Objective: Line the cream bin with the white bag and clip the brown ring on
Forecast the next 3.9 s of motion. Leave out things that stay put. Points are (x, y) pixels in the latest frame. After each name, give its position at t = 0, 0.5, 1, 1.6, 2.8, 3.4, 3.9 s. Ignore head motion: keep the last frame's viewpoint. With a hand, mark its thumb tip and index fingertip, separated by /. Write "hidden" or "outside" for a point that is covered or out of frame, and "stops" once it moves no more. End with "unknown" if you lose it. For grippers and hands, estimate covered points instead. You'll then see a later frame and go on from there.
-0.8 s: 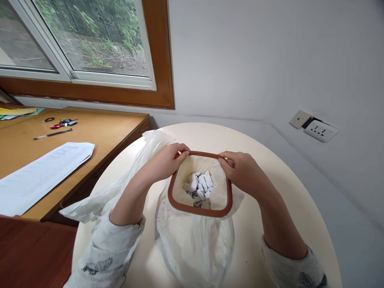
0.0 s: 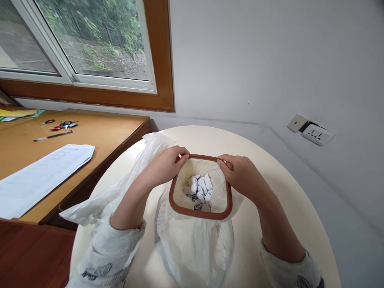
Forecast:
brown square ring: (201, 186) (200, 187) (197, 154) (205, 148) (208, 177) (198, 173) (200, 182)
left hand: (189, 154)/(190, 161) (187, 152)/(189, 157) (169, 135)/(172, 141) (175, 140)/(171, 151) (182, 152)/(189, 149) (183, 152)/(186, 145) (186, 159)/(192, 151)
right hand: (223, 163)/(229, 173) (223, 160)/(218, 166) (234, 147)/(215, 155) (235, 145)/(226, 137) (232, 148)/(224, 137) (227, 155)/(213, 147) (223, 158)/(217, 148)

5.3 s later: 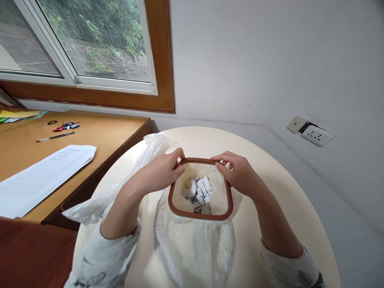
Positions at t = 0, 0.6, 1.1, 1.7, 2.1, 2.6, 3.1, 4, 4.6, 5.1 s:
brown square ring: (201, 189) (201, 189) (201, 189) (201, 190) (199, 190) (201, 189) (201, 187) (199, 187) (199, 189) (190, 201)
cream bin lined with white bag: (199, 205) (199, 205) (199, 205) (199, 205) (199, 205) (199, 205) (199, 205) (199, 205) (199, 205) (192, 215)
left hand: (182, 165)/(185, 165) (181, 168)/(182, 167) (181, 168)/(182, 168) (200, 171)/(200, 154) (195, 166)/(197, 150) (197, 173)/(203, 156) (198, 170)/(204, 156) (192, 215)/(196, 159) (178, 224)/(181, 212) (185, 245)/(176, 249)
right hand: (220, 164)/(211, 162) (220, 165)/(212, 166) (218, 162)/(212, 149) (212, 174)/(206, 159) (209, 176)/(208, 158) (215, 169)/(211, 153) (212, 170)/(207, 156) (201, 217)/(203, 165) (236, 191)/(237, 171) (236, 189)/(236, 176)

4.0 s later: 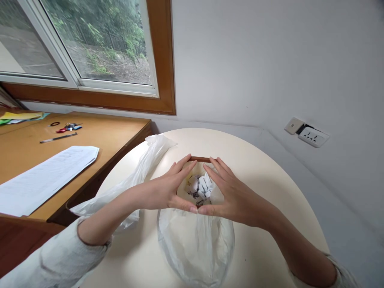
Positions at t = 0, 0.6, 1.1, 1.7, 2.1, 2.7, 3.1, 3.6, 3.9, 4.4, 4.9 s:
brown square ring: (200, 184) (201, 186) (192, 196) (186, 186) (171, 167) (172, 147) (175, 148) (175, 149) (178, 148) (180, 145) (180, 134)
cream bin lined with white bag: (199, 204) (199, 204) (194, 212) (189, 204) (181, 187) (178, 166) (179, 165) (179, 165) (181, 165) (182, 162) (182, 150)
left hand: (194, 210)/(197, 159) (181, 218)/(184, 208) (188, 235)/(180, 240) (173, 210)/(170, 218) (181, 189)/(173, 193) (193, 153)/(194, 149) (157, 153)/(165, 155) (160, 162)/(164, 164) (167, 162)/(172, 164) (176, 160)/(180, 160) (182, 146)/(184, 146)
right hand: (203, 211)/(204, 164) (235, 189)/(236, 170) (236, 188)/(236, 176) (235, 190)/(232, 179) stops

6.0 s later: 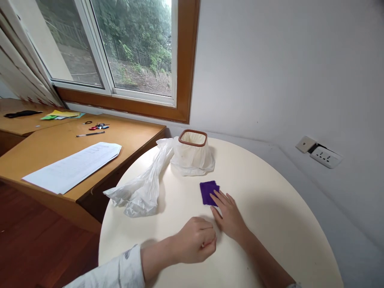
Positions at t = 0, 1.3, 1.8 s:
purple cloth: (209, 193) (179, 186) (179, 186)
left hand: (212, 241)/(203, 244) (208, 212)/(213, 212) (216, 209)/(216, 192)
right hand: (215, 207)/(211, 195) (223, 202)/(220, 191) (222, 206)/(223, 192)

